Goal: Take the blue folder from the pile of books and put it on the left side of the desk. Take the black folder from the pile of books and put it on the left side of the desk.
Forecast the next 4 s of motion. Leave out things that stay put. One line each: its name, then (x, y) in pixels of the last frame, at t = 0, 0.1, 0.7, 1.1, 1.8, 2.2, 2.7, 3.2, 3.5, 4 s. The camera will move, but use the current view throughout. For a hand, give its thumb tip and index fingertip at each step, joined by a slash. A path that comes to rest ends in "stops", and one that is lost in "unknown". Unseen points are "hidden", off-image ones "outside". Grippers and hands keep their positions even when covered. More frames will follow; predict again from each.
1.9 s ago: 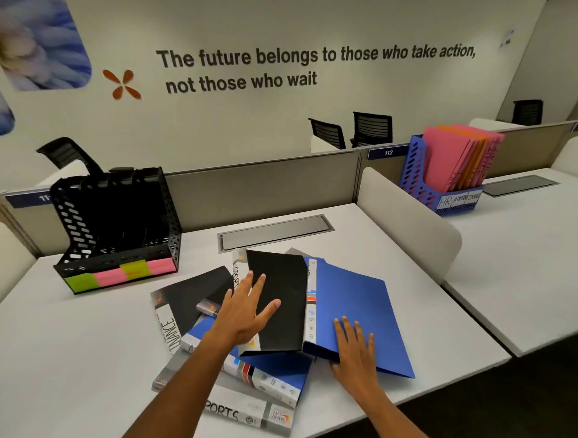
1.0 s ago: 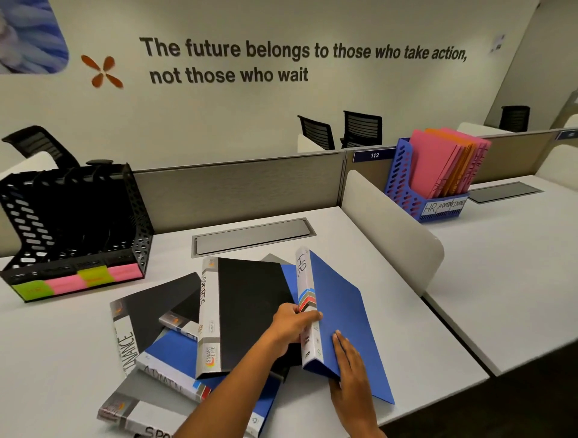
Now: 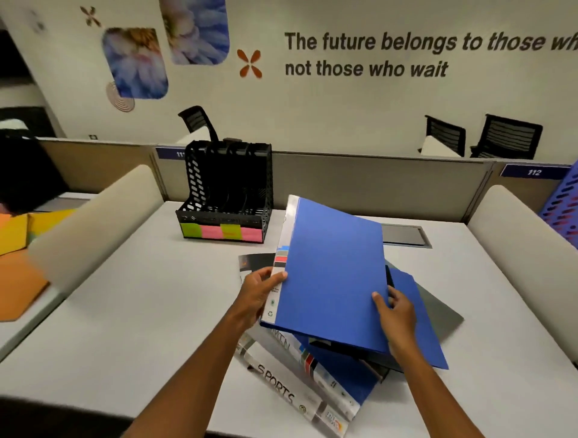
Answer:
blue HR folder: (330, 273) (308, 269) (191, 277) (139, 306) (113, 333) (109, 332) (102, 318) stops
black SPORTS folder: (348, 349) (348, 349) (348, 349) (348, 349) (348, 349) (348, 349) (348, 349) (348, 349) (348, 349) (345, 298)
left hand: (286, 274)/(285, 274) (263, 271)/(263, 269) (121, 281)/(129, 279) (66, 301)/(76, 295) (31, 327)/(36, 320) (36, 320)/(33, 306) (126, 291)/(120, 266) (201, 279)/(198, 251) (251, 284)/(247, 256) (316, 296)/(301, 279)
right hand: (375, 292)/(386, 286) (355, 287)/(363, 279) (217, 288)/(230, 279) (165, 316)/(159, 310) (126, 344)/(123, 349) (119, 330)/(129, 322) (151, 289)/(178, 264) (236, 285)/(267, 263) (302, 289)/(336, 273) (374, 314)/(406, 302)

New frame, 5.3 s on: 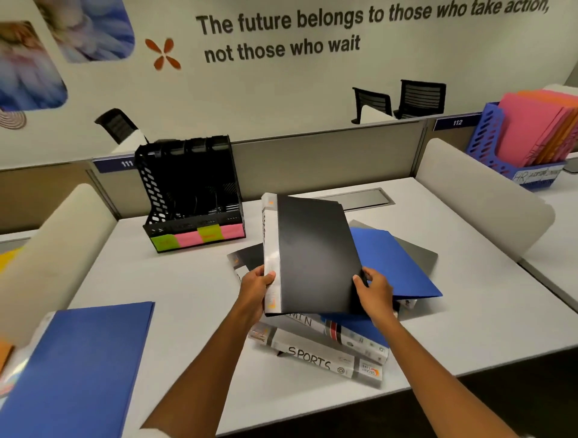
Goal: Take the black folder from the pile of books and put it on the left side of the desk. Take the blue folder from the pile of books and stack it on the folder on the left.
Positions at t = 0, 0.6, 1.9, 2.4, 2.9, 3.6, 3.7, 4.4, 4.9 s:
black SPORTS folder: (312, 255) (194, 305) (209, 343) (222, 331) (210, 342) (207, 336) stops
blue folder with white spine: (390, 264) (390, 264) (390, 264) (390, 264) (390, 264) (390, 264) (390, 264) (377, 258) (382, 255)
left hand: (273, 274)/(273, 269) (135, 344)/(143, 331) (159, 375)/(158, 354) (171, 361)/(170, 343) (157, 372)/(157, 373) (228, 322)/(218, 305) (251, 313)/(240, 298) (349, 275)/(330, 268) (360, 265)/(359, 272)
right hand: (356, 276)/(364, 269) (238, 331)/(247, 305) (242, 366)/(252, 336) (255, 353)/(266, 326) (243, 359)/(253, 334) (293, 329)/(300, 308) (314, 320)/(324, 299) (375, 299)/(382, 269) (385, 295)/(385, 278)

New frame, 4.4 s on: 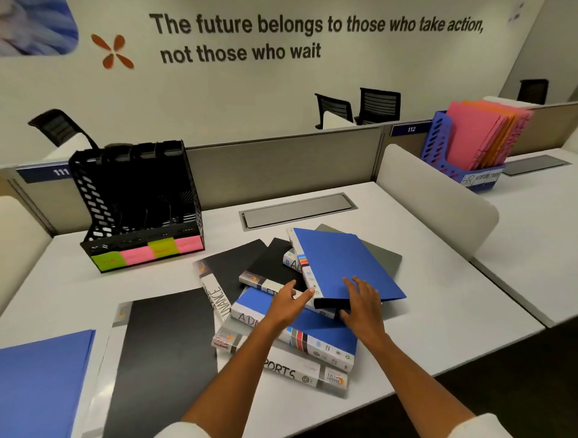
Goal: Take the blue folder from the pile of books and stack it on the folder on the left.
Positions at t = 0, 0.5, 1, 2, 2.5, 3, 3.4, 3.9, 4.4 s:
blue folder with white spine: (341, 266) (346, 262) (342, 259) (258, 268) (170, 304) (84, 360) (52, 388) (57, 393) (62, 395)
left hand: (313, 287)/(294, 280) (324, 275)/(324, 282) (328, 276)/(325, 278) (207, 308)/(197, 298) (65, 381)/(68, 363) outside outside outside outside
right hand: (341, 308)/(347, 277) (351, 304)/(350, 285) (362, 286)/(369, 274) (294, 307)/(302, 299) (190, 351)/(205, 333) (85, 403)/(107, 378) outside/(64, 408) outside/(55, 423) outside/(47, 419)

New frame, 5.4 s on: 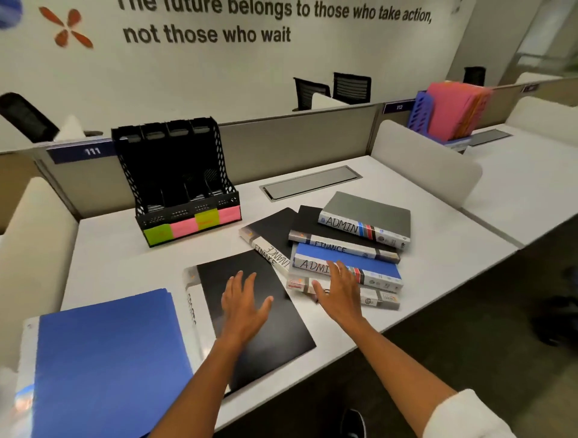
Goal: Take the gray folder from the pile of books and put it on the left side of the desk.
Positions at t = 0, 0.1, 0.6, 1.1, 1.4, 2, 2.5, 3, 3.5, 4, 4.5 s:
gray ADMIN folder: (366, 219) (366, 219) (366, 219) (366, 218) (367, 217) (333, 200) (253, 213) (238, 230) (242, 235) (274, 240) (301, 250)
black FINANCE folder: (330, 237) (330, 237) (330, 237) (330, 237) (330, 237) (330, 237) (330, 237) (330, 237) (372, 215) (388, 204) (397, 193)
blue ADMIN folder: (348, 265) (348, 265) (348, 265) (348, 265) (348, 265) (348, 265) (348, 265) (348, 265) (370, 239) (387, 225) (408, 211)
gray SPORTS folder: (366, 296) (366, 296) (366, 296) (366, 296) (366, 296) (366, 296) (366, 296) (366, 296) (364, 260) (384, 243) (409, 226)
black FINANCE folder with two labels: (271, 237) (271, 237) (271, 237) (271, 237) (271, 237) (271, 237) (271, 237) (271, 237) (304, 213) (321, 212) (339, 209)
left hand: (269, 296)/(252, 273) (283, 289)/(266, 266) (334, 239)/(319, 225) (346, 224)/(331, 215) (351, 224)/(336, 216) (338, 206)/(326, 215) (266, 218)/(258, 222) (239, 231)/(233, 236) (238, 236)/(232, 239) (266, 239)/(260, 241) (293, 246)/(282, 251)
right hand: (315, 282)/(330, 262) (328, 274)/(343, 255) (389, 232)/(404, 227) (401, 228)/(406, 231) (401, 226)/(407, 230) (377, 216)/(376, 214) (325, 241)/(322, 242) (286, 293)/(281, 278) (304, 260)/(304, 245) (331, 249)/(327, 234) (363, 236)/(358, 228)

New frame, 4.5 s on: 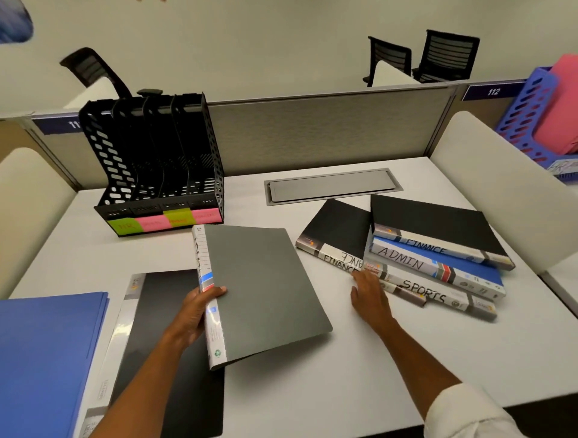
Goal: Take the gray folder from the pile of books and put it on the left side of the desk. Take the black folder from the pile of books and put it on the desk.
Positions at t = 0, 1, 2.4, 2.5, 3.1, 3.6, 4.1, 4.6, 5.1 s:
gray ADMIN folder: (260, 289) (284, 320) (285, 314) stops
black FINANCE folder: (435, 230) (436, 225) (436, 225) (436, 225) (436, 225) (440, 221) (437, 219) (441, 217) (434, 205)
blue ADMIN folder: (438, 266) (440, 256) (440, 256) (440, 256) (440, 256) (445, 249) (444, 247) (447, 240) (434, 220)
gray SPORTS folder: (429, 291) (436, 277) (436, 277) (436, 277) (436, 277) (439, 269) (440, 266) (438, 261) (415, 236)
black FINANCE folder with two labels: (341, 237) (347, 235) (347, 235) (347, 235) (347, 235) (344, 232) (341, 230) (339, 215) (330, 191)
left hand: (231, 293)/(224, 291) (253, 326)/(250, 322) (265, 307)/(264, 298) (276, 308)/(274, 301) (380, 275)/(373, 279) (401, 257)/(398, 262) (410, 253)/(393, 254) (410, 248)/(395, 242) (389, 217)/(376, 213)
right hand: (355, 287)/(354, 272) (325, 315)/(332, 303) (364, 359)/(375, 343) (376, 360)/(388, 344) (479, 296)/(496, 290) (496, 251)/(501, 262) (498, 238)/(493, 253) (506, 243)/(500, 253) (487, 231)/(477, 239)

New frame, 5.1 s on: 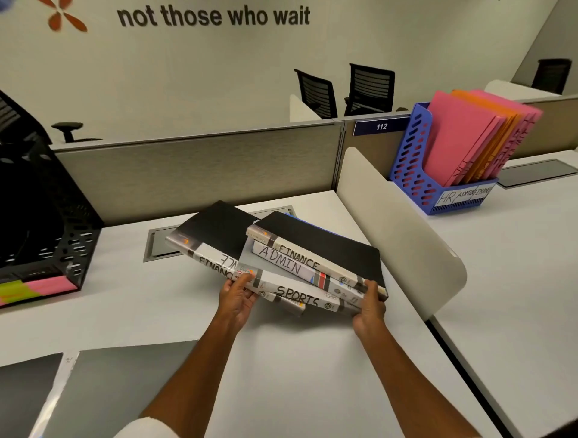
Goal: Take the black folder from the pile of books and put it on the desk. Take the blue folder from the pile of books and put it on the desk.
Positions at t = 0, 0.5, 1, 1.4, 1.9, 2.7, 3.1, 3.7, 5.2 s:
black FINANCE folder: (318, 251) (306, 241) (301, 232) (310, 239) (319, 286) (307, 387) (310, 395) (314, 402) (314, 402)
blue ADMIN folder: (307, 273) (295, 261) (284, 253) (299, 255) stops
gray SPORTS folder: (294, 291) (279, 281) (266, 273) (260, 275) stops
left hand: (254, 276)/(246, 269) (239, 267)/(233, 264) (231, 251)/(230, 253) (247, 271)/(249, 271) (293, 308)/(287, 302) outside outside (274, 368)/(252, 351) (279, 320)/(261, 315)
right hand: (363, 281)/(358, 288) (337, 265)/(344, 274) (329, 255)/(328, 261) (331, 265)/(329, 273) (318, 343)/(321, 345) outside outside (352, 362)/(358, 350) (311, 283)/(318, 282)

